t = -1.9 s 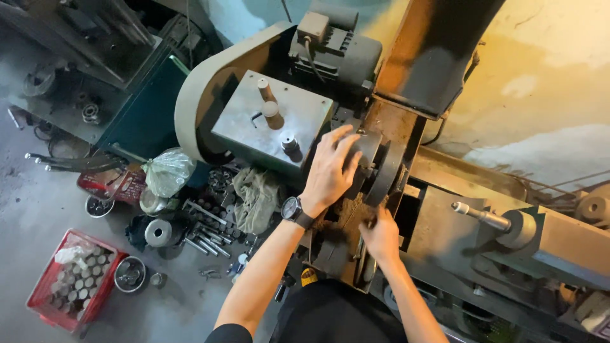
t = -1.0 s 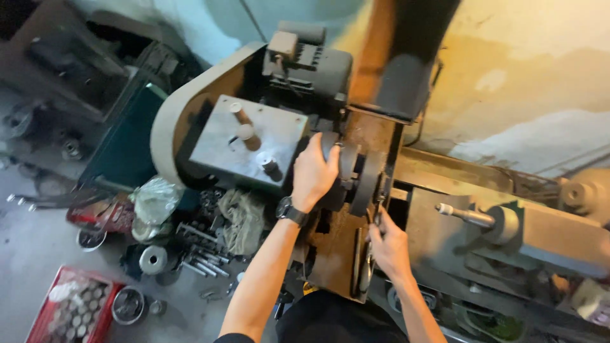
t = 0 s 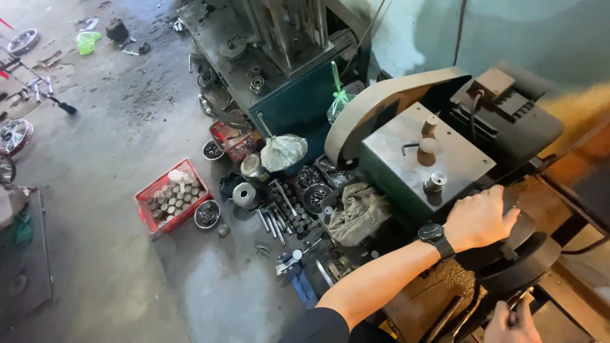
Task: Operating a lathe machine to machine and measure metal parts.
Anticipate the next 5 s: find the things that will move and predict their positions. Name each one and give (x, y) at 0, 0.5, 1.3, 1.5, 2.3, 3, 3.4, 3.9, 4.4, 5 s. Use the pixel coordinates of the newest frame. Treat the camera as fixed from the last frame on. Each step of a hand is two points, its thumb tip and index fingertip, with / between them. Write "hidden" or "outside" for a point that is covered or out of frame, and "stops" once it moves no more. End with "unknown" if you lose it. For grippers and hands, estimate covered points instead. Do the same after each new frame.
round lathe chuck: (505, 246) (511, 243) (501, 232) (520, 239) stops
silver combination wrench: hidden hidden (526, 312) (533, 313) (553, 323) (563, 316) (568, 320) (498, 330) (457, 340) (457, 340)
left hand: (517, 213)/(495, 199) (511, 215)/(493, 198) (519, 301)/(554, 281) (526, 302)/(554, 298) (564, 299)/(576, 289) (571, 301)/(583, 292) stops

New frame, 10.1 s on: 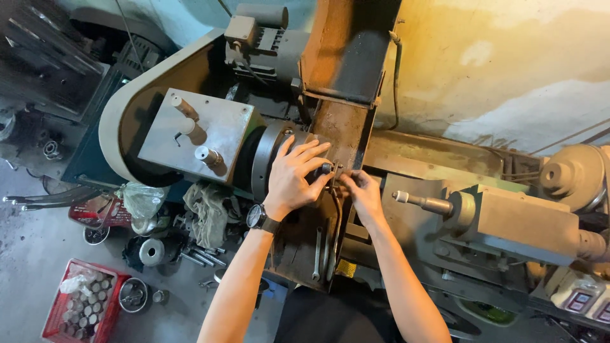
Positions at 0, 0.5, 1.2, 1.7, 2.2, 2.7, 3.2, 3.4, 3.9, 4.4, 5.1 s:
small metal ring workpiece: (326, 168) (326, 169) (324, 169) (323, 168) (323, 169) (322, 169) (323, 170) (324, 169) (325, 172) (291, 171) (241, 170)
small round clamp plate: (335, 173) (335, 173) (335, 173) (335, 173) (335, 173) (335, 173) (335, 173) (335, 173) (335, 180) (358, 217) (338, 178)
left hand: (328, 175)/(326, 167) (329, 175)/(327, 167) (327, 174)/(325, 167) (326, 176)/(325, 166) (326, 175)/(323, 165) (325, 176)/(322, 167) (326, 176)/(324, 167) (326, 176)/(324, 167) (328, 178)/(326, 168) (334, 192)/(337, 180) (258, 170)/(243, 161)
right hand: (342, 179)/(341, 176) (344, 165)/(344, 161) (342, 166)/(341, 163) (344, 166)/(342, 164) (342, 166)/(341, 164) (342, 166)/(340, 165) (342, 166)/(341, 165) (342, 167)/(341, 164) (331, 188)/(335, 170) (344, 222)/(349, 205) (328, 189)/(335, 176)

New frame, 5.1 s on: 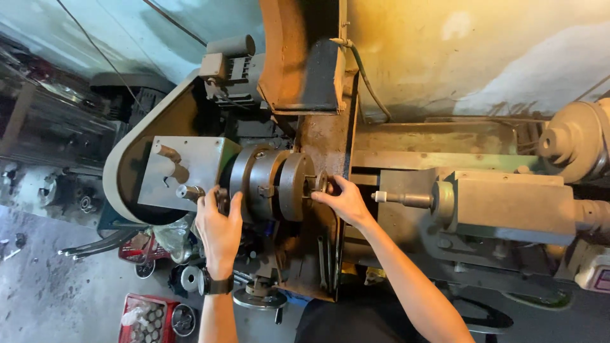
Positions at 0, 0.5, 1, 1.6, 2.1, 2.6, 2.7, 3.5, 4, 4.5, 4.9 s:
small metal ring workpiece: (222, 196) (230, 204) stops
small round clamp plate: (322, 185) (309, 188) stops
left hand: (237, 193)/(223, 187) (242, 201)/(235, 206) stops
right hand: (316, 197)/(324, 182) (316, 198)/(321, 181) (338, 203)/(333, 203) (334, 210)/(333, 197) (332, 205)/(334, 197) (324, 202)/(326, 195) (323, 203)/(325, 197) (340, 191)/(333, 203) (339, 191)/(338, 206) (342, 196)/(340, 190) (340, 193)/(335, 191)

